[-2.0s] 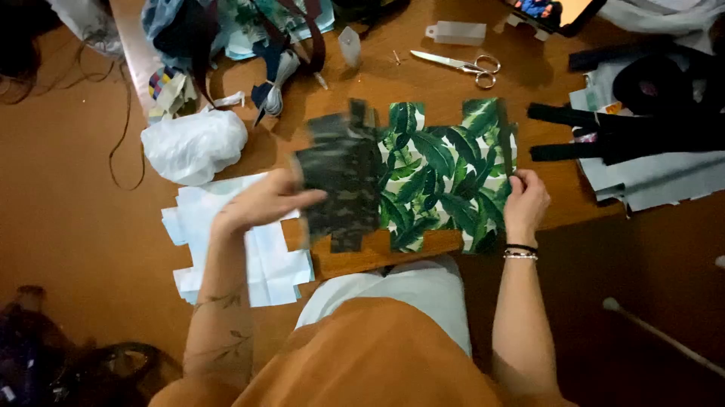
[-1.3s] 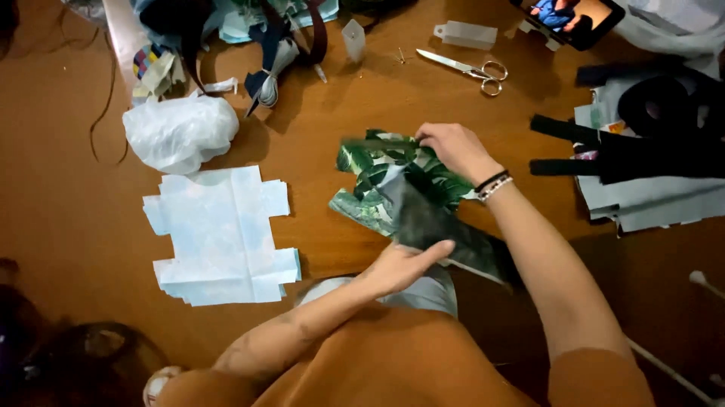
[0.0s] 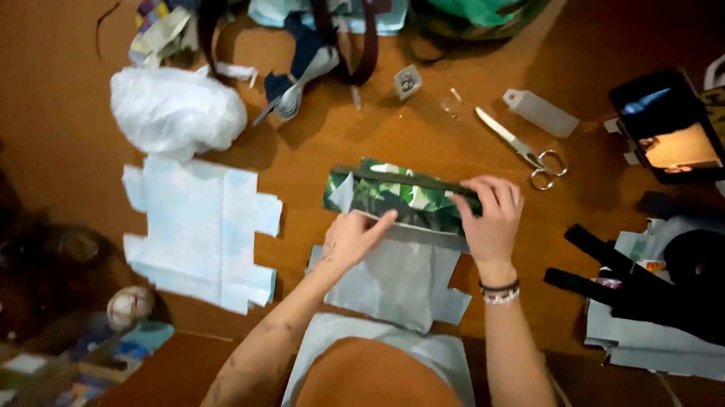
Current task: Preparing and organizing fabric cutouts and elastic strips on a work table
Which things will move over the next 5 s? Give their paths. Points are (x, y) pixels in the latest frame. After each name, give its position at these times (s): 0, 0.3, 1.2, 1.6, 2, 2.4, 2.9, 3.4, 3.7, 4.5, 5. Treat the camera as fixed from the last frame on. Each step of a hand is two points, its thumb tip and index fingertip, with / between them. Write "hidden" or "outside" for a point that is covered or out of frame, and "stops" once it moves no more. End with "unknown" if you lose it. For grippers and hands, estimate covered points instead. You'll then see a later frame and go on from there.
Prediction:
camouflage fabric cutout with grey backing: (394, 266) (399, 241) (406, 252) (404, 246) (399, 249) (400, 253) (399, 254) (408, 239) (409, 239) (402, 243) (403, 242)
green leaf-print fabric cutout with olive zipper edge: (399, 194) (410, 171) (430, 195) (426, 195) (421, 197) (422, 197) (338, 184) stops
left hand: (395, 216)/(375, 241) (407, 196)/(389, 185) (421, 210)/(414, 193) (389, 205)/(382, 182) (404, 227)/(390, 184) (403, 226)/(391, 186) (396, 211)/(404, 195) (408, 186)/(404, 180) (414, 178)/(412, 170) (406, 309)/(428, 302) (430, 282)/(449, 247)
right hand: (452, 194)/(464, 186) (461, 216)/(467, 205) (478, 187)/(485, 179) (481, 191)/(488, 187) (482, 192)/(488, 188) (482, 192)/(489, 188) (509, 209)/(508, 202) (489, 218)/(500, 209) (488, 218)/(495, 212) stops

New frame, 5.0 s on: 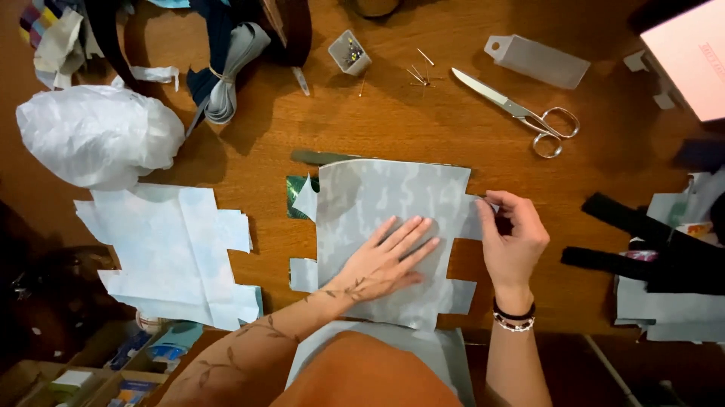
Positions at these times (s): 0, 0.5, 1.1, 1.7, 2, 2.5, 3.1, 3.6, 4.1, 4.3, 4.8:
sewing pin: hidden hidden hidden hidden (420, 81) (433, 81) (506, 143) (481, 168) (480, 166) (474, 164) (472, 164)
left hand: (427, 281)/(441, 241) (432, 257)/(448, 225) (438, 237)/(454, 203) (447, 221)/(456, 179) (449, 220)/(458, 178) (447, 219)/(457, 176) (452, 215)/(461, 172) (454, 204)/(463, 167) stops
right hand: (482, 200)/(490, 195) (383, 347)/(362, 336) (377, 336)/(356, 320) (383, 310)/(383, 304) (432, 101)/(435, 84) (446, 87)/(446, 79) (507, 141)/(513, 127) (491, 167)/(491, 168) (490, 164)/(489, 164) (486, 166)/(485, 164) (482, 171)/(480, 168)

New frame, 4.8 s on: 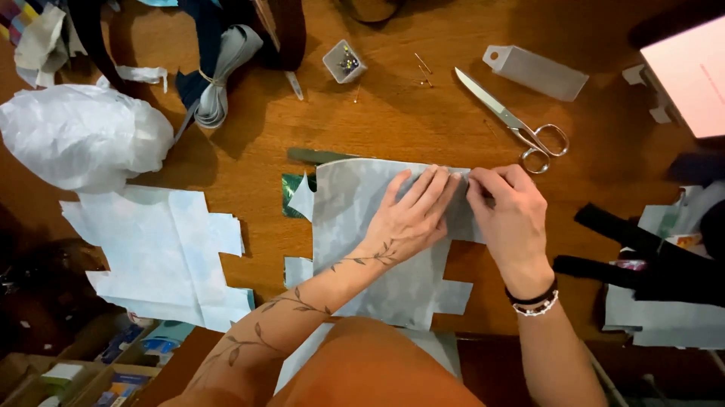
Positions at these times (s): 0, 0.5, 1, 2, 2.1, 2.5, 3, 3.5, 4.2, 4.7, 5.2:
sewing pin: (466, 173) (465, 177) (462, 177) (453, 177) (450, 176) (449, 176) hidden hidden hidden hidden hidden
left hand: (440, 212)/(456, 178) (440, 217)/(455, 181) (439, 218)/(452, 181) (428, 217)/(445, 183) (426, 218)/(443, 184) (426, 211)/(442, 183) (353, 176)/(354, 164) (321, 166)/(313, 153) (290, 200)/(284, 184) (356, 202)/(353, 172) (355, 161)/(351, 163)
right hand: (475, 180)/(474, 177) (472, 179)/(473, 177) (468, 177)/(470, 177) (458, 179)/(464, 167) (457, 183)/(459, 172) (483, 139)/(498, 127) (466, 167)/(463, 165) (469, 183)/(457, 180) (375, 205)/(380, 206) (368, 207)/(376, 203) (388, 176)/(388, 178)

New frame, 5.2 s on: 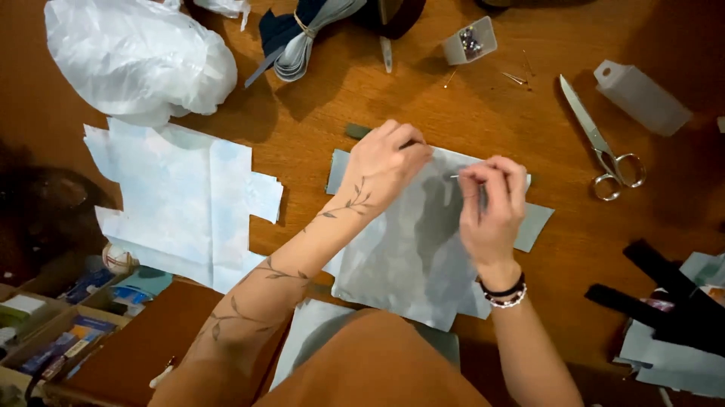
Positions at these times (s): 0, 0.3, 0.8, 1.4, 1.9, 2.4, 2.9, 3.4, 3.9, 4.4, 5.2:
camouflage fabric cutout with grey backing: (423, 232) (420, 231) (424, 230) (430, 238) (434, 240) (435, 244) (436, 244) (434, 239) (429, 233) (417, 232) (420, 229)
sewing pin: (455, 176) (489, 167) (460, 159) (453, 160) (450, 159) (447, 158) (441, 160) (435, 153) (435, 153) (435, 153) hidden
sewing pin: hidden hidden hidden hidden hidden hidden hidden hidden hidden (455, 171) (382, 145)
left hand: (428, 151)/(424, 152) (428, 143)/(420, 149) (431, 152)/(423, 150) (420, 149)/(422, 157) (417, 150)/(417, 165) (424, 151)/(417, 163) (433, 154)/(444, 163) (411, 150)/(421, 145) (363, 145)/(365, 135) (360, 141)/(362, 142) (352, 141)/(355, 132)
right hand: (466, 174)/(465, 176) (500, 162)/(495, 166) (470, 160)/(468, 159) (468, 165)/(465, 161) (467, 165)/(465, 161) (468, 167)/(465, 160) (470, 166)/(462, 159) (467, 165)/(482, 157) (579, 184)/(581, 184) (465, 172)/(463, 166) (391, 150)/(388, 147)

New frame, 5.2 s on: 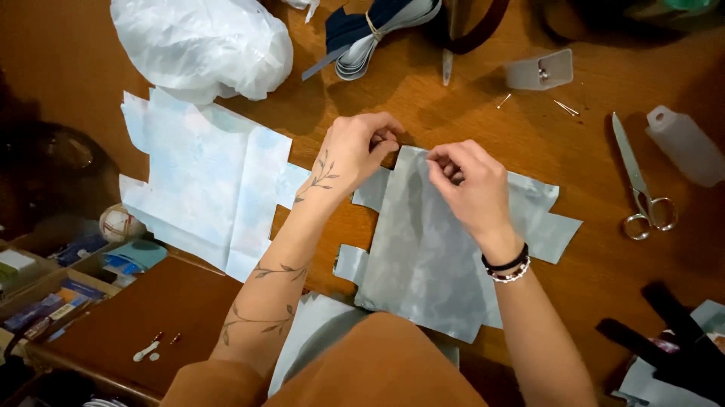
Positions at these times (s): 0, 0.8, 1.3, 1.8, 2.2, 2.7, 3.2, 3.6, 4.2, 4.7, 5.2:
left hand: (395, 147)/(399, 139) (393, 147)/(403, 144) (390, 147)/(399, 142) (401, 148)/(402, 144) (397, 147)/(399, 151) (400, 143)/(400, 150) (403, 154)/(400, 158) (413, 162)/(403, 166) (410, 166)/(411, 166) (415, 165)/(415, 165) (402, 154)/(409, 150)

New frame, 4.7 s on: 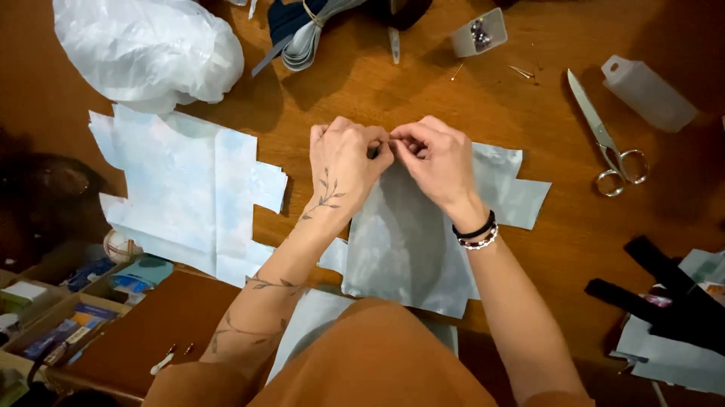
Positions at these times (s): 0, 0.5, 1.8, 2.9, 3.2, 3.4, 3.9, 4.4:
camouflage fabric cutout with grey backing: (421, 226) (424, 225) (427, 226) (430, 222) (430, 232) (427, 234) (427, 258) (415, 252)
left hand: (382, 149)/(382, 149) (367, 139)/(373, 134) (349, 124)/(360, 113) (426, 202)/(415, 146) (426, 201)/(414, 149) (407, 204)/(404, 149) (355, 272)/(363, 188) (381, 266)/(391, 213)
right hand: (399, 142)/(394, 138) (394, 139)/(394, 137) (427, 124)/(433, 124) (357, 274)/(364, 243) (358, 277)/(358, 252) (354, 293)/(368, 264) (363, 319)/(407, 285) (375, 302)/(409, 275)

